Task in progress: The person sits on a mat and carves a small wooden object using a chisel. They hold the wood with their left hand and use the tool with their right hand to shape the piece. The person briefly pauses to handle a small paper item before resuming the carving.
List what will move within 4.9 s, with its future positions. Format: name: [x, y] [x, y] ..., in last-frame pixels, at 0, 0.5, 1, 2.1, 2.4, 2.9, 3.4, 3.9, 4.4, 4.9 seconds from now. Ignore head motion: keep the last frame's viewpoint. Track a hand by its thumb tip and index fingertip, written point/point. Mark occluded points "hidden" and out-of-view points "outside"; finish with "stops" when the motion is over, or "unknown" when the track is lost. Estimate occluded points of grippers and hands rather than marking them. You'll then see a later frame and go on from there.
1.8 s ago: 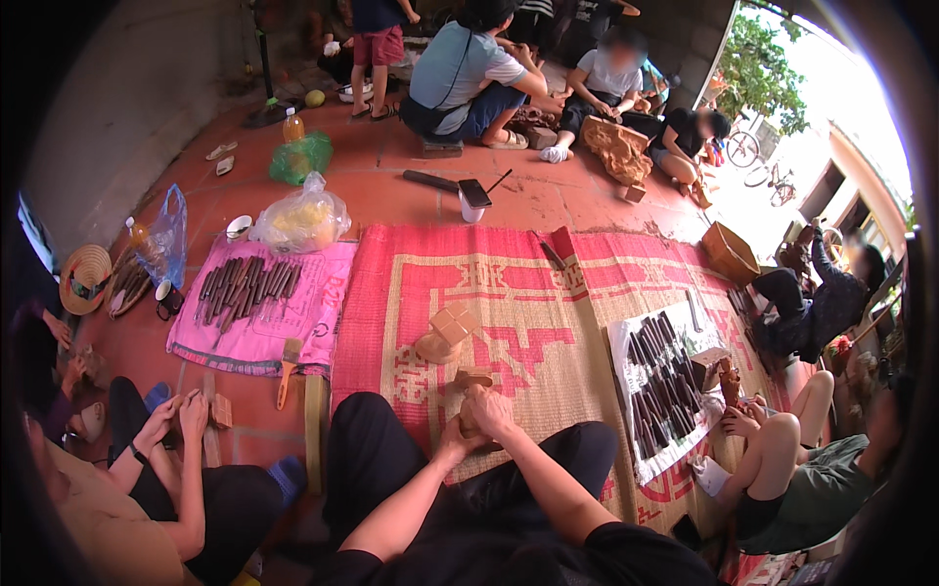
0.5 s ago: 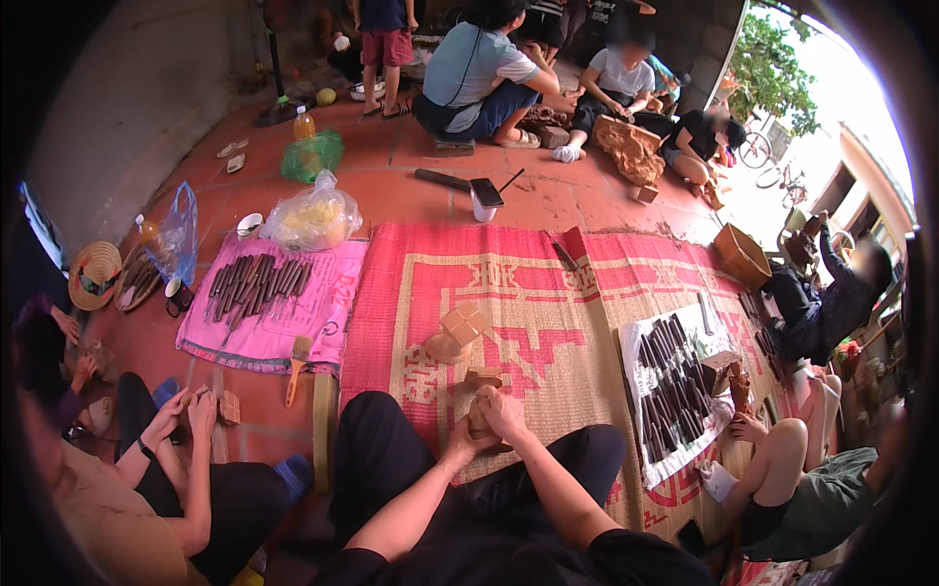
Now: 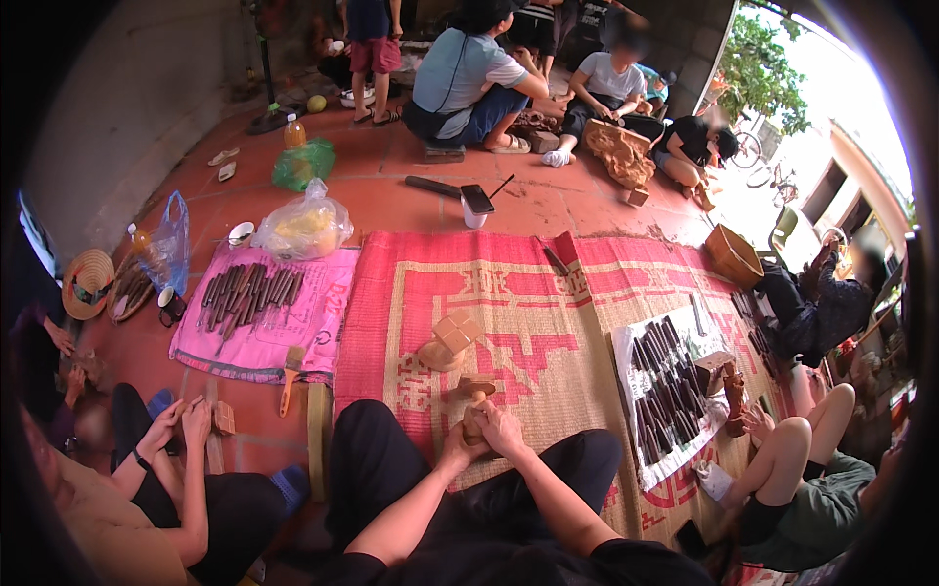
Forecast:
small folded piece of sandpaper: hidden hidden hidden [489, 408] [494, 395] [491, 400] [494, 404] [490, 398] [492, 396] [494, 389]
right hand: [479, 411]/[482, 405] [484, 406]/[488, 400] [489, 397]/[494, 391] [491, 407]/[498, 401] [492, 398]/[497, 395] [491, 403]/[497, 399] [494, 406]/[498, 405] [493, 404]/[495, 404] [494, 401]/[496, 397] [493, 395]/[495, 389]

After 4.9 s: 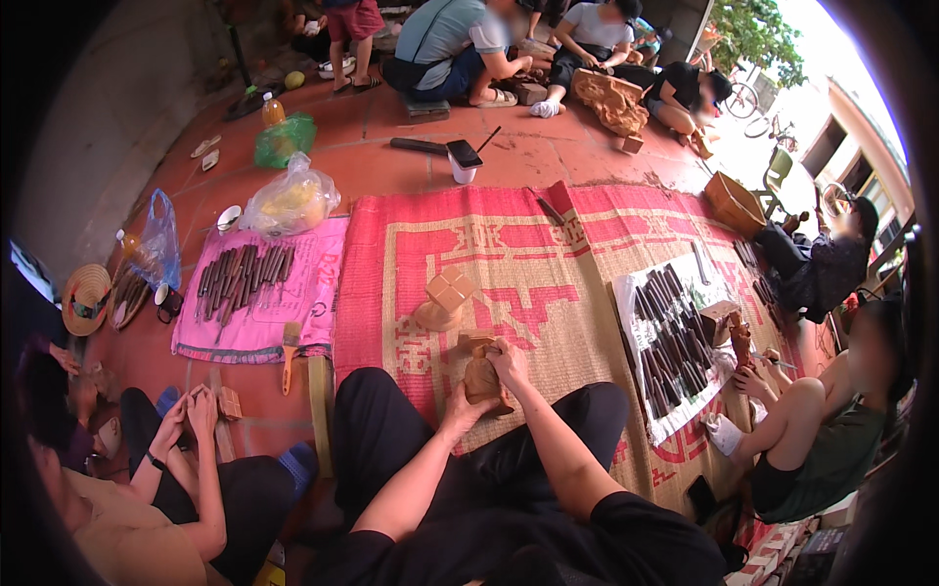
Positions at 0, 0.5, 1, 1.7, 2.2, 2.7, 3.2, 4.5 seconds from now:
small folded piece of sandpaper: [489, 349] [490, 355] [489, 359] [496, 359] [499, 367] [492, 355] [489, 350] hidden
right hand: [488, 355]/[490, 349] [491, 356]/[494, 355] [493, 365]/[493, 367] [498, 364]/[499, 362] [502, 375]/[502, 368] [493, 362]/[497, 354] [489, 359]/[493, 353] [476, 358]/[480, 354]

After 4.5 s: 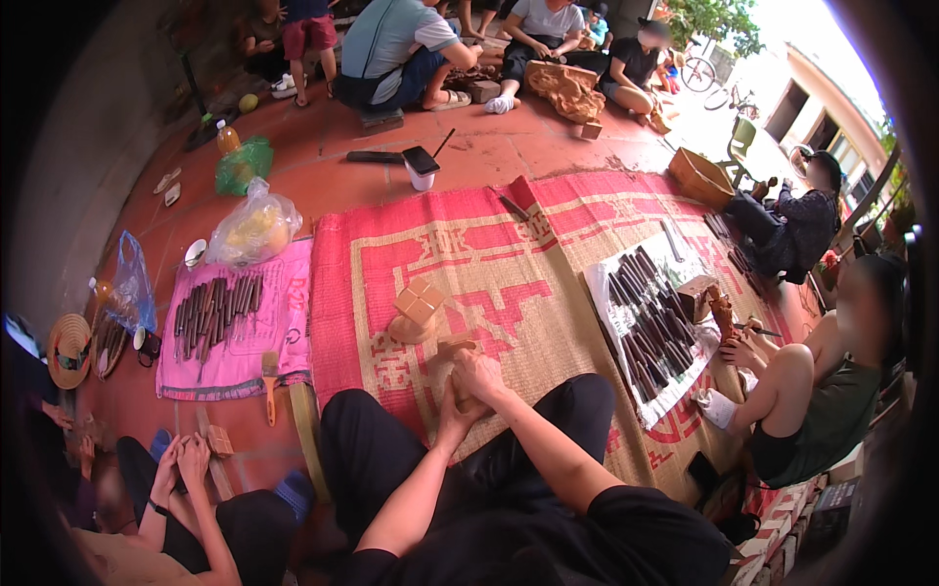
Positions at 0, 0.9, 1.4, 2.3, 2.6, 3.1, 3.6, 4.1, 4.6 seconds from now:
left hand: [489, 408]/[451, 375] [491, 406]/[458, 370] [491, 406]/[474, 386] stops
right hand: [458, 363]/[462, 359] [453, 375]/[456, 371] [454, 378]/[457, 374] [451, 377]/[456, 375] [456, 382]/[458, 379] [456, 369]/[461, 370] [459, 355]/[462, 355] [460, 354]/[463, 355] [455, 363]/[458, 361]

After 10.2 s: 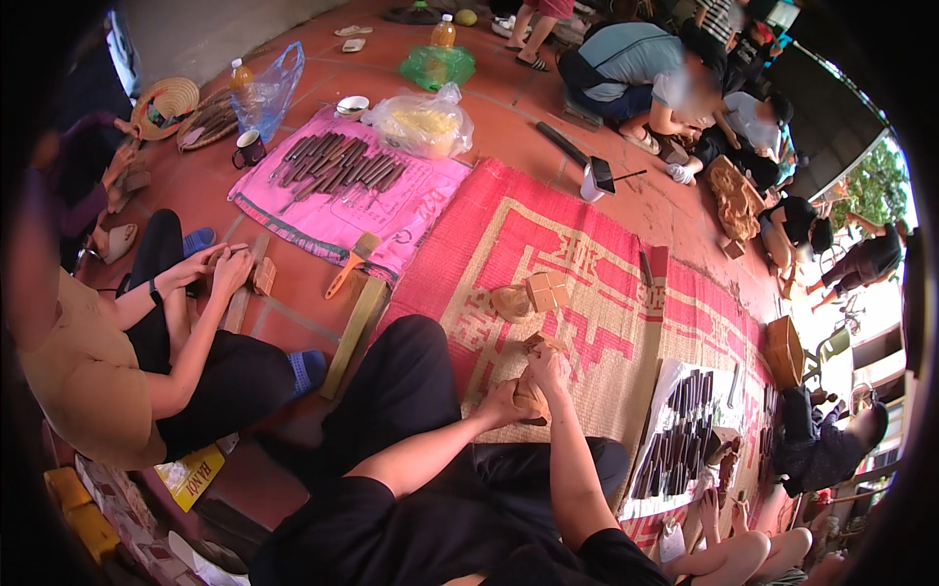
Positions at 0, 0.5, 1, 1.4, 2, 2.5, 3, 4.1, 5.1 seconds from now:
small folded piece of sandpaper: hidden hidden [531, 362] [539, 355] [539, 385] [548, 394] [589, 404] [579, 404] [550, 373]
left hand: [536, 416]/[519, 384] [536, 417]/[519, 384] [535, 416]/[523, 391] [531, 417]/[518, 386] [532, 416]/[519, 387] [534, 415]/[518, 385] [490, 428]/[477, 411] [500, 350]/[496, 354] [529, 405]/[519, 361]
right hand: [531, 356]/[535, 354] [533, 360]/[537, 360] [534, 365]/[538, 363] [539, 358]/[541, 357] [542, 384]/[540, 377] [548, 395]/[547, 388] [595, 397]/[594, 393] [585, 399]/[583, 393] [544, 380]/[546, 375]

